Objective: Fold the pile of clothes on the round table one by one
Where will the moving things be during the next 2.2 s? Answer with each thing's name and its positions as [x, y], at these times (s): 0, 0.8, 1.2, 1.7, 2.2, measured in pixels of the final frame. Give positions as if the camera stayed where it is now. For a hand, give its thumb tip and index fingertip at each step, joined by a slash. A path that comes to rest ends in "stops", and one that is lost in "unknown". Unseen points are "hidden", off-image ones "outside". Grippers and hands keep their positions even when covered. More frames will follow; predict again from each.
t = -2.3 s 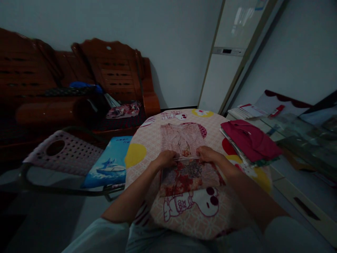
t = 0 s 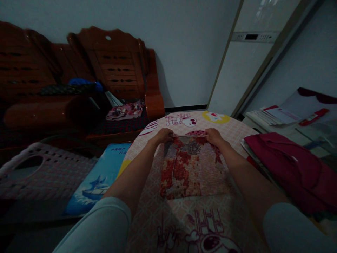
pink floral garment: [193, 166] [194, 174] [195, 175] [193, 172] [191, 173]
left hand: [171, 140]/[171, 139] [171, 180]/[177, 177] [178, 166]/[183, 163] [185, 168]/[185, 157] [167, 159]/[162, 156]
right hand: [208, 137]/[204, 135] [227, 178]/[219, 175] [215, 169]/[210, 165] [206, 166]/[205, 155] [214, 160]/[219, 156]

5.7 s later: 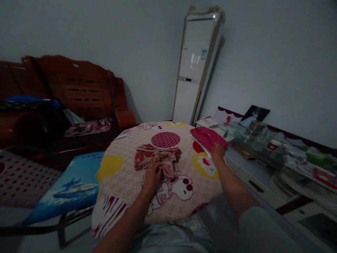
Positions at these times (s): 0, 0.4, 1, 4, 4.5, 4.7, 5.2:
magenta shirt: hidden hidden [157, 157] hidden [135, 170] stops
green plaid garment: hidden hidden [208, 143] [203, 133] [170, 145] [134, 128] [132, 143]
left hand: [160, 169]/[163, 164] [159, 168]/[161, 166] [160, 169]/[157, 157] unknown

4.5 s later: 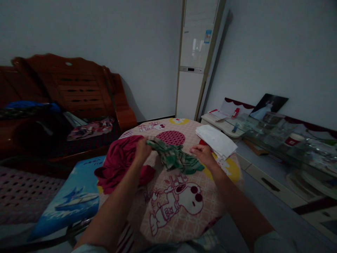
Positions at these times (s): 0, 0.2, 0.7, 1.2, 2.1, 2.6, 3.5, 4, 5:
green plaid garment: [174, 156] [129, 136] [127, 158] [120, 157] [93, 184] stops
white printed T-shirt: [216, 140] [216, 140] [215, 139] [215, 139] [170, 156] [161, 150] [114, 154] [113, 153] [110, 156]
white T-shirt: hidden hidden hidden hidden [217, 141] [217, 141] [217, 141] [215, 140] [166, 151]
left hand: [149, 144]/[152, 144] [101, 121]/[97, 118] [142, 157]/[146, 151] [136, 140]/[136, 139] [167, 164]/[172, 157] [133, 127]/[139, 123] [135, 153]/[135, 148] [136, 155]/[136, 150] [134, 124]/[141, 121]
right hand: [193, 150]/[191, 150] [216, 148]/[215, 143] [220, 150]/[221, 150] [223, 149]/[222, 149] [186, 156]/[186, 155] [195, 155]/[196, 160] [214, 147]/[212, 147] [225, 145]/[224, 145] [197, 151]/[198, 156]

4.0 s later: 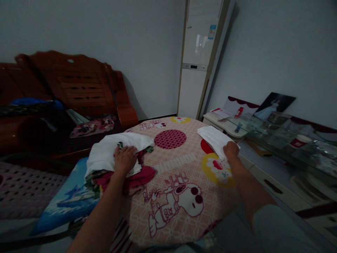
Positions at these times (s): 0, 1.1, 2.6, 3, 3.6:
white T-shirt: [217, 141] [167, 151] [107, 166] [106, 163] [102, 168]
white T-shirt with black lettering: hidden [219, 145] [216, 141] [208, 137] [167, 146]
left hand: [136, 155]/[137, 149] [134, 123]/[141, 120] [134, 146]/[131, 140] [145, 146]/[144, 138] [146, 129]/[151, 125]
right hand: [227, 146]/[227, 146] [198, 152]/[199, 157] [225, 149]/[224, 150] [207, 148]/[205, 149] [198, 155]/[197, 157]

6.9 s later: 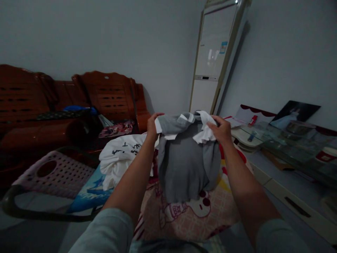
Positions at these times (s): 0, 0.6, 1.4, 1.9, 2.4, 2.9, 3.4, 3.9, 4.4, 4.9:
gray shirt with white sleeves: [187, 156] [187, 162] [192, 164] [191, 164] [188, 160] [186, 160] [189, 160] [189, 160] [190, 161] [193, 159]
left hand: [162, 120]/[161, 117] [183, 160]/[184, 154] [183, 162]/[184, 154] [181, 160]/[184, 152] [167, 135]/[166, 130] [181, 160]/[180, 153] [181, 158]/[181, 153] [181, 158]/[181, 153] [180, 158]/[180, 153] [170, 156]/[172, 153]
right hand: [207, 125]/[208, 119] [200, 162]/[201, 159] [204, 143]/[205, 141] [190, 154]/[191, 150] [190, 154]/[190, 150] [189, 154]/[190, 149] [214, 159]/[216, 158] [215, 162]/[218, 165] [219, 160]/[222, 162] [222, 162]/[226, 163]

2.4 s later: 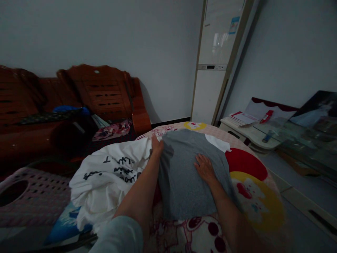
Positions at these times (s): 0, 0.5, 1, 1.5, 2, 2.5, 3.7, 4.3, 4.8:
left hand: [166, 140]/[165, 134] [184, 172]/[183, 162] [184, 171]/[184, 163] [184, 170]/[183, 163] [183, 171]/[183, 163] [170, 169]/[172, 164] [177, 185]/[175, 178] [205, 188]/[206, 175] [205, 189]/[207, 175]
right hand: [196, 163]/[195, 157] [194, 164]/[195, 157] [226, 172]/[229, 170] [228, 176]/[231, 178] [233, 173]/[235, 175] [237, 175]/[241, 176] [235, 176]/[240, 177] [237, 165]/[239, 168] [222, 147]/[227, 148]

